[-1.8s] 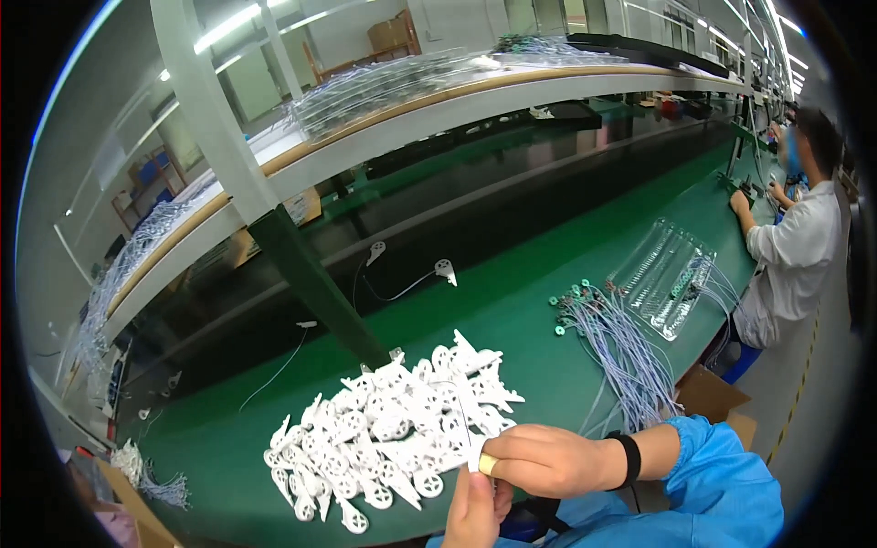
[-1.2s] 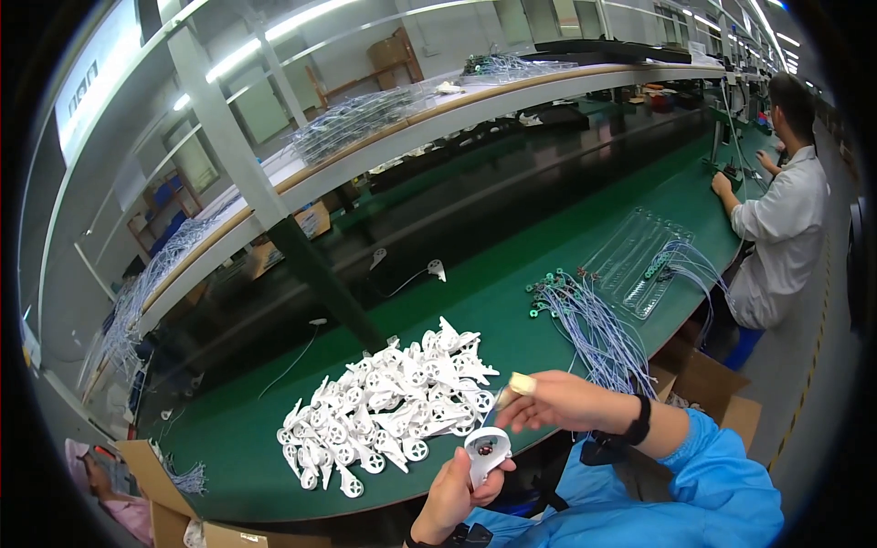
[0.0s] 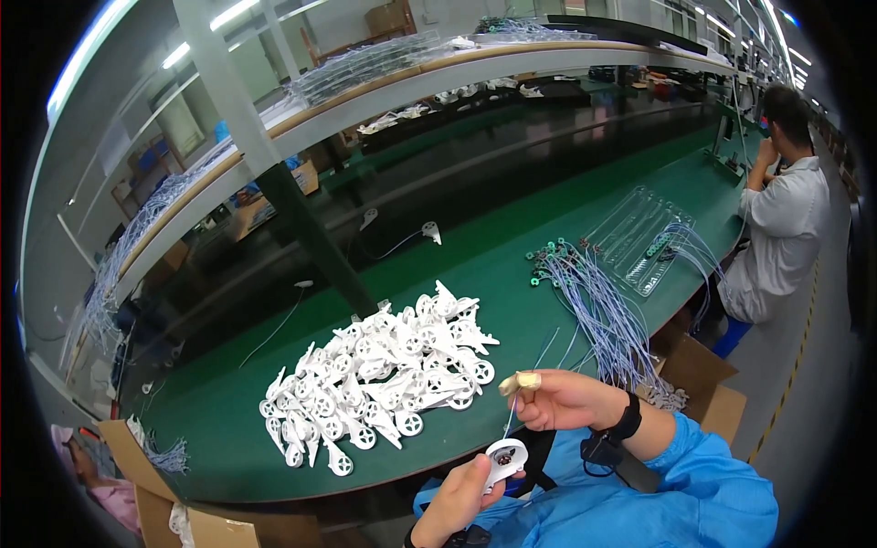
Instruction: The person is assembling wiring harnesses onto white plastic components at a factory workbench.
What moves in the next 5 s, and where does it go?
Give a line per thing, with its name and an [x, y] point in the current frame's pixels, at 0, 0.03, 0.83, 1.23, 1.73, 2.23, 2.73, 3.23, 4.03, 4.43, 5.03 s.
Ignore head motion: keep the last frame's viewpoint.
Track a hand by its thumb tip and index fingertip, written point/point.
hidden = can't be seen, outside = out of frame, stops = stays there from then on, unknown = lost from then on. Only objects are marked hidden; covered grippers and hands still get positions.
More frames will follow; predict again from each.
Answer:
white plastic housing with blue wire: [504, 459] [507, 460] [503, 460] [496, 447] [487, 443] [466, 431] [473, 426] [477, 435] [452, 412] [455, 413] [455, 420]
left hand: [479, 453]/[518, 471] [480, 454]/[519, 472] [480, 454]/[507, 465] [482, 454]/[477, 441] [481, 450]/[472, 443] [475, 450]/[464, 444] [484, 449]/[473, 436] [483, 450]/[478, 420] [462, 419]/[458, 400] [450, 424]/[455, 401] [434, 427]/[454, 404]
right hand: [523, 378]/[506, 391] [520, 381]/[504, 395] [508, 431]/[498, 434] [505, 427]/[497, 436] [526, 375]/[517, 387] [515, 427]/[514, 431] [486, 429]/[493, 427] [513, 477]/[503, 470] [556, 472]/[550, 462] [608, 412]/[596, 414] [650, 403]/[634, 397]

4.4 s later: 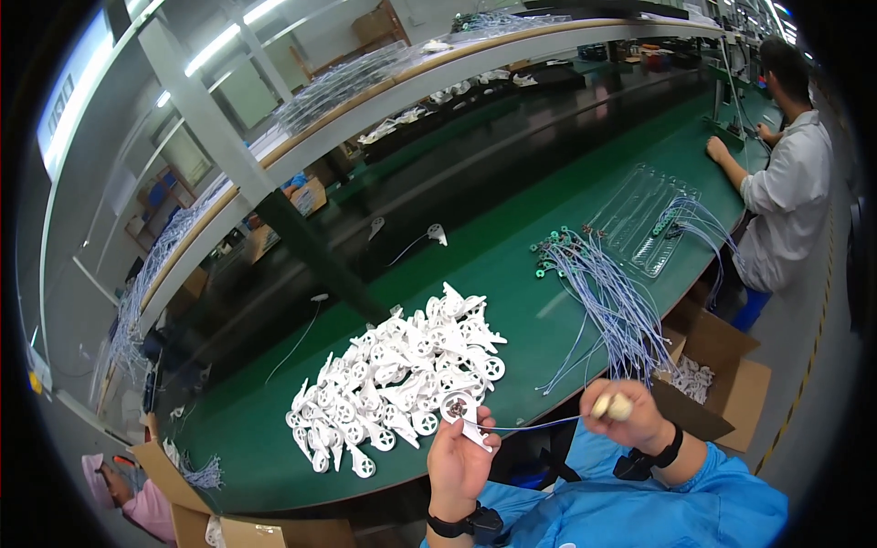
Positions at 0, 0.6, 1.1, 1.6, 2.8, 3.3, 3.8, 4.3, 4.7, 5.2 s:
white plastic housing with blue wire: [462, 412] [460, 419] [492, 436] [499, 438] [466, 457] [494, 453] [508, 445] [493, 435] [489, 430] [502, 420]
left hand: [459, 422]/[464, 400] [443, 427]/[463, 403] [474, 448]/[487, 425] [497, 450]/[496, 427] [461, 467]/[476, 451] [479, 478]/[494, 459] [519, 463]/[515, 437] [512, 450]/[509, 432] [494, 444]/[502, 427] [524, 438]/[506, 418]
right hand: [613, 403]/[602, 405] [653, 392]/[638, 386] [507, 458]/[515, 481] [511, 466]/[520, 471] [569, 408]/[561, 404] [646, 425]/[643, 421] [544, 463]/[542, 439] [518, 449]/[498, 433] [509, 417]/[499, 399] [514, 429]/[493, 403]

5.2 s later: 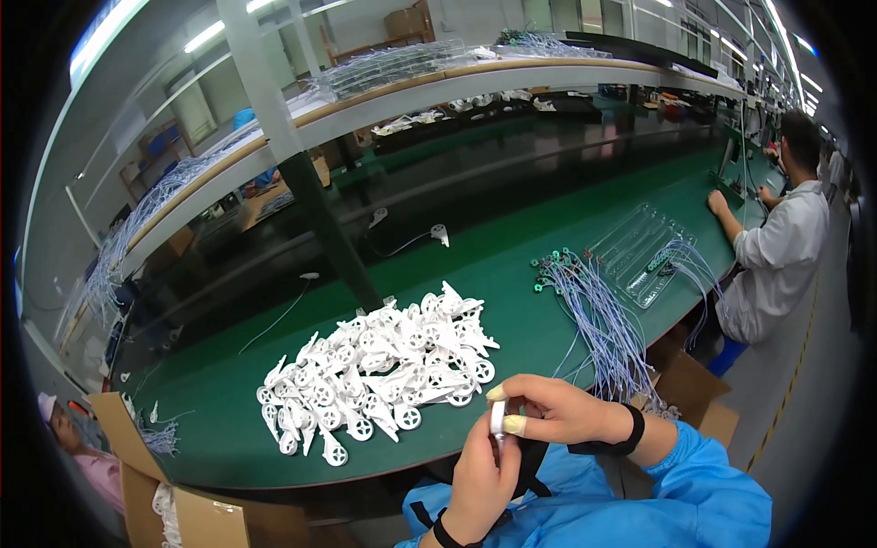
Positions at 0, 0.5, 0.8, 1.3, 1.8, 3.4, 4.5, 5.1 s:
white plastic housing with blue wire: [497, 418] [540, 423] [530, 434] [540, 414] [591, 276] hidden hidden hidden
white plastic housing with blue wire: [310, 275] [310, 275] [310, 275] [310, 275] [310, 275] [310, 275] [278, 271] [345, 273]
left hand: [516, 439]/[500, 417] [521, 445]/[510, 425] [521, 454]/[514, 454] [504, 480]/[514, 488] [432, 487]/[443, 483] [324, 323]/[324, 320] [272, 269]/[280, 267] [341, 273]/[342, 269]
right hand: [510, 428]/[492, 399] [551, 423]/[529, 389] [545, 439]/[526, 405] [551, 419]/[540, 377] [593, 271]/[578, 230] [401, 209]/[403, 196] [415, 297]/[414, 291] [388, 323]/[392, 326]

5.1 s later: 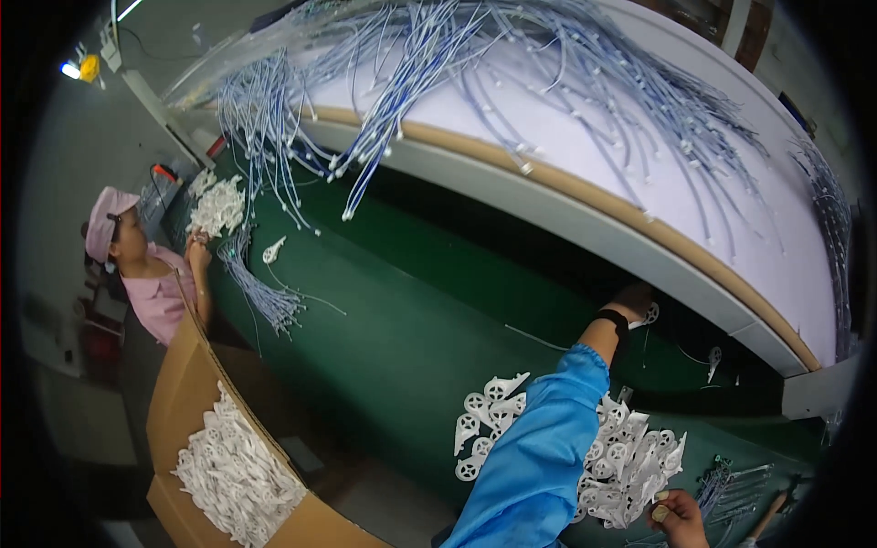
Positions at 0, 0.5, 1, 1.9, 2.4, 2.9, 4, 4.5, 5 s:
left hand: [638, 297]/[639, 288] [593, 270]/[596, 280] [628, 392]/[632, 378] [565, 544]/[568, 542] [603, 539]/[605, 536] [594, 528]/[596, 526] outside outside outside
right hand: [658, 508]/[655, 497] [652, 507]/[647, 499] [643, 521]/[638, 515] outside outside [716, 544]/[719, 541] outside outside outside

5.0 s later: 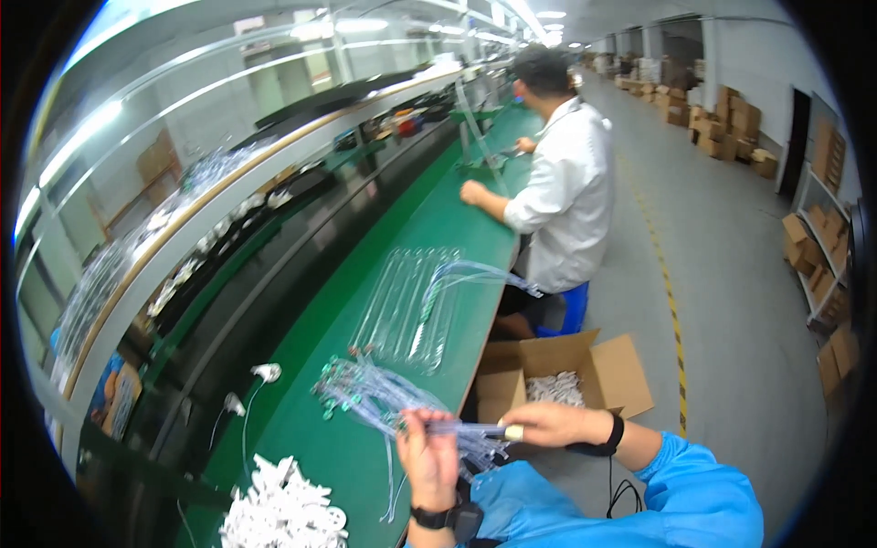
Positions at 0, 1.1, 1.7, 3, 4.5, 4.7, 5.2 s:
bunch of blue wires with small green circuit boards: [459, 429] [365, 541] outside outside outside outside [397, 545]
left hand: [403, 420]/[412, 418] [242, 515]/[250, 523] outside outside [380, 547]/[387, 536] outside/[377, 547] outside/[375, 542]
right hand: [512, 438]/[500, 432] [550, 504]/[536, 507] [482, 547]/outside [483, 547]/outside [397, 545]/[379, 532] outside/[375, 541] outside/[388, 539]

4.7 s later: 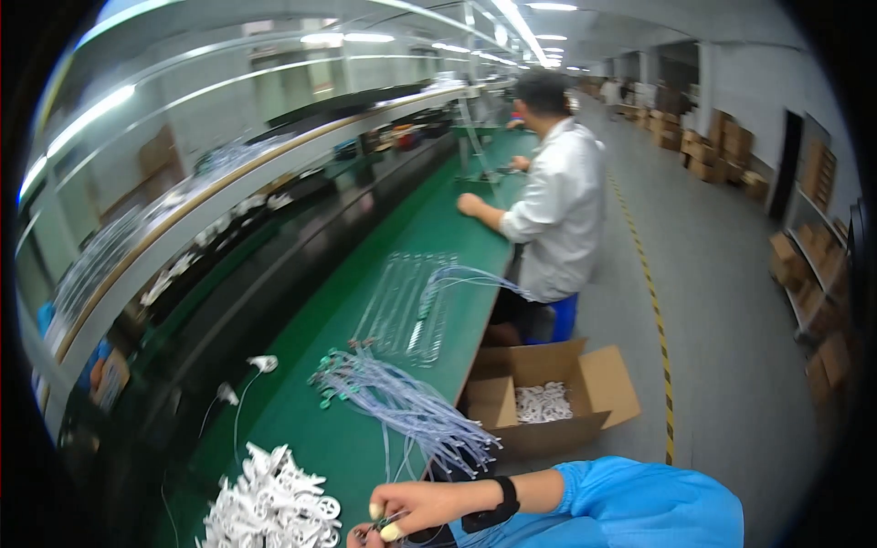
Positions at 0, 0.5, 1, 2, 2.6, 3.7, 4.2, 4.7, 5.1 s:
bunch of blue wires with small green circuit boards: [386, 527] [392, 518] [404, 523] [425, 531] [433, 524] [501, 408] [388, 383] [402, 391] [402, 391]
left hand: [373, 531]/[377, 527] [381, 532]/[375, 522] [377, 539]/[372, 531] [386, 534]/[392, 512] [413, 527]/[417, 518] [492, 430]/[485, 405] [475, 441]/[460, 431] [400, 443]/[408, 441] [381, 465]/[390, 463]
right hand: [387, 533]/[375, 520] [389, 532]/[389, 519] [390, 536]/[387, 528] [411, 511]/[408, 524] [426, 525]/[424, 523] [466, 395]/[459, 390] [335, 351]/[345, 334] [427, 279]/[416, 270] [472, 296]/[465, 264]

